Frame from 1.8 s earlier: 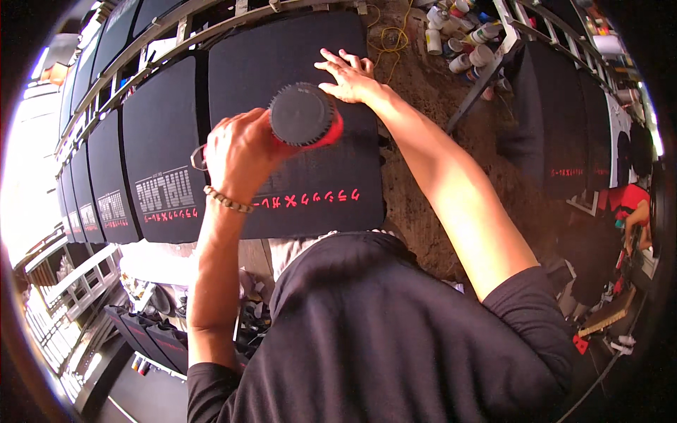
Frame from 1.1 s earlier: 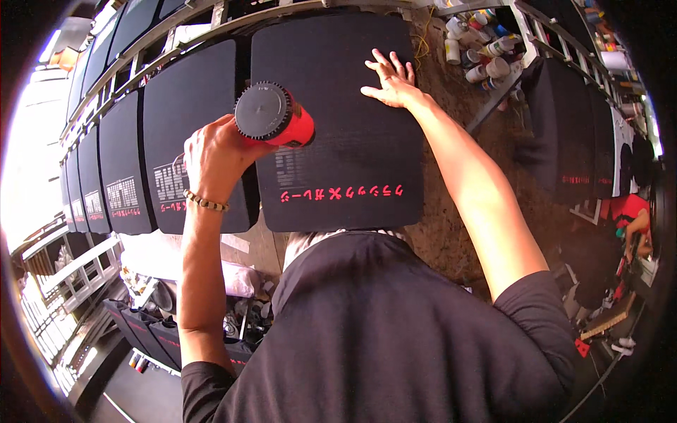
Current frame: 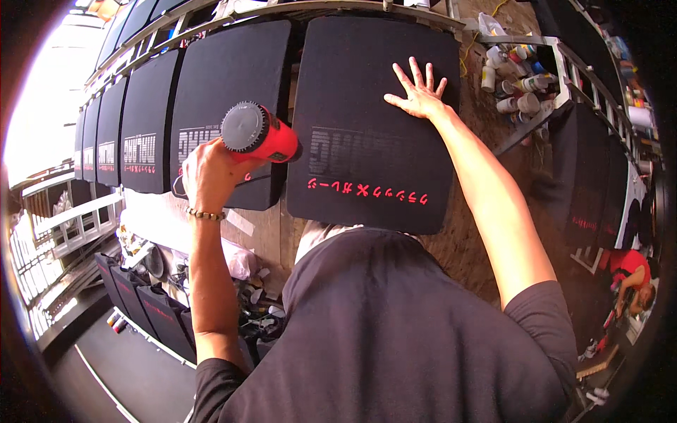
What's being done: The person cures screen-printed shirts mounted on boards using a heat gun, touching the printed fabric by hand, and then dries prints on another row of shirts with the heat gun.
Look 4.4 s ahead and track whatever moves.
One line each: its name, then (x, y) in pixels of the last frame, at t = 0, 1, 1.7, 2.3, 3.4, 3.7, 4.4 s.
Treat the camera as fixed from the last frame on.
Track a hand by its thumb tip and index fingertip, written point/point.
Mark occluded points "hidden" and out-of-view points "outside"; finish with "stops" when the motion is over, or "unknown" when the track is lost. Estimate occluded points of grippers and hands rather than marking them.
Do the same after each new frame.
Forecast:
red and black heat gun: (259, 134) (288, 138) (279, 177) (293, 132) (262, 176) (260, 179) (312, 152)
left hand: (262, 156)/(239, 148) (292, 166)/(264, 153) (285, 200)/(260, 191) (293, 157)/(272, 142) (258, 196)/(242, 179) (257, 201)/(242, 185) (311, 176)/(290, 161)

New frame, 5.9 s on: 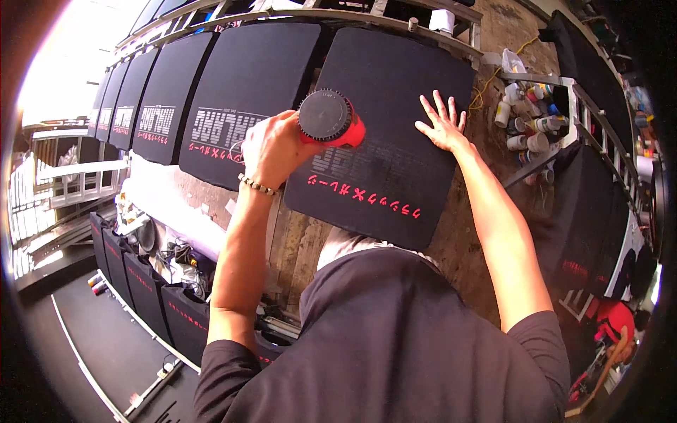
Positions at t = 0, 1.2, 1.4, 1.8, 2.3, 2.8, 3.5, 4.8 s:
red and black heat gun: (331, 122) (297, 150) (285, 158) (304, 171) (338, 168) (350, 128) (327, 134) (316, 192)
left hand: (325, 146)/(307, 126) (294, 174)/(278, 153) (281, 181)/(265, 163) (301, 195)/(280, 179) (334, 192)/(313, 177) (351, 157)/(325, 139) (334, 162)/(306, 152) (328, 217)/(300, 211)

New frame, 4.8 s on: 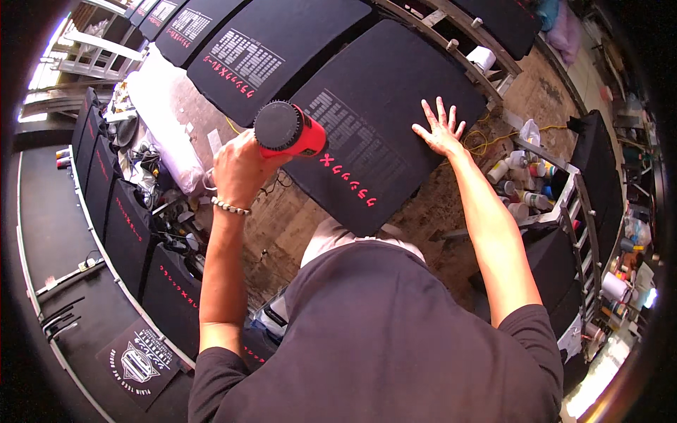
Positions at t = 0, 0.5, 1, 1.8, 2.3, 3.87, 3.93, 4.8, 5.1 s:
red and black heat gun: (289, 131) (338, 124) (353, 115) (315, 169) (337, 142) (371, 146) (374, 143) (348, 203) (359, 189)
left hand: (288, 158)/(267, 142) (335, 146)/(310, 131) (362, 138)/(331, 132) (334, 186)/(302, 190) (356, 162)/(323, 164) (383, 168)/(353, 169) (386, 163)/(356, 166) (365, 219)/(334, 221) (370, 208)/(341, 209)
right hand: (413, 129)/(422, 101) (413, 117)/(416, 96) (387, 93)/(378, 79) (381, 92)/(370, 74) unknown

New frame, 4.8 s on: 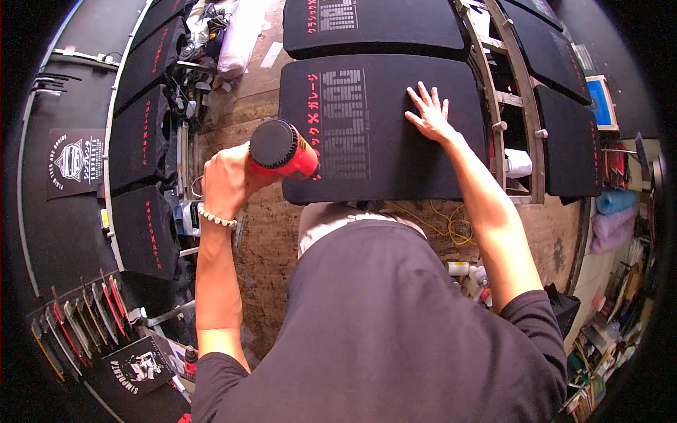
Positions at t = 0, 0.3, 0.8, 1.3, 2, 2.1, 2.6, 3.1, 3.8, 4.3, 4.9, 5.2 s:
red and black heat gun: (284, 150) (302, 149) (348, 145) (293, 164) (321, 176) (331, 174) (342, 158) (278, 172) (285, 91) (324, 122) (240, 129) (135, 134)
left hand: (284, 172)/(262, 154) (297, 170)/(276, 152) (340, 165)/(316, 146) (291, 184)/(271, 163) (315, 195)/(292, 178) (325, 192)/(303, 176) (336, 179)/(314, 162) (275, 193)/(259, 173) (275, 113)/(262, 93) (312, 145)/(299, 121) (236, 155)/(244, 144) (138, 154)/(146, 147)

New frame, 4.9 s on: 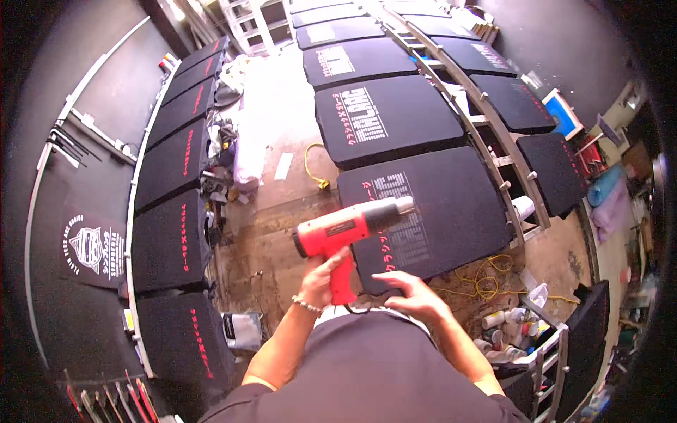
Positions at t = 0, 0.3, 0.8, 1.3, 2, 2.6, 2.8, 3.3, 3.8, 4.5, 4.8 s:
red and black heat gun: (341, 229) (213, 230) (143, 181) (266, 253) (273, 316) (343, 304) (346, 306) (346, 308) (337, 310) (394, 420) outside
yellow extension cord with socket: (324, 184) (324, 184) (324, 184) (325, 350) (336, 350) (356, 323) (353, 323) (349, 322) (342, 323) stops
left hand: (343, 252)/(342, 243) (221, 252)/(225, 246) (151, 217)/(157, 200) (254, 282)/(262, 263) (268, 336)/(263, 318) (338, 314)/(338, 310) (344, 318)/(344, 315) (347, 318)/(346, 314) (332, 323)/(332, 319) outside/(395, 415) outside
right hand: (388, 300)/(380, 284) (322, 324)/(326, 317) (358, 369)/(364, 369) (388, 394)/(393, 393) (370, 371)/(372, 370) (363, 329)/(369, 323) (358, 333)/(362, 327) (355, 329)/(356, 325) (352, 345)/(357, 346) outside outside

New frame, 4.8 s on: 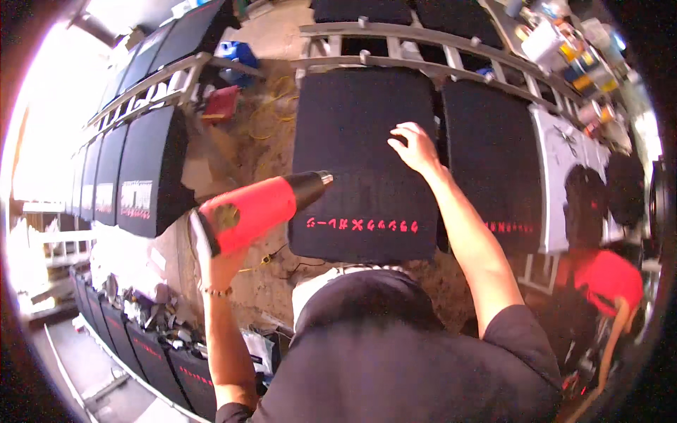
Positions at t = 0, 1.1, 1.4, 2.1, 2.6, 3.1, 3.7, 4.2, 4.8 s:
red and black heat gun: (254, 211) (286, 154) (270, 145) (334, 143) (330, 141) (275, 145) (298, 153) (281, 160) (313, 159)
left hand: (255, 229)/(231, 208) (297, 178)/(272, 165) (279, 169)/(257, 156) (330, 166)/(315, 146) (325, 164)/(310, 145) (276, 165)/(264, 147) (292, 172)/(281, 152) (276, 176)/(266, 160) (306, 178)/(293, 160)

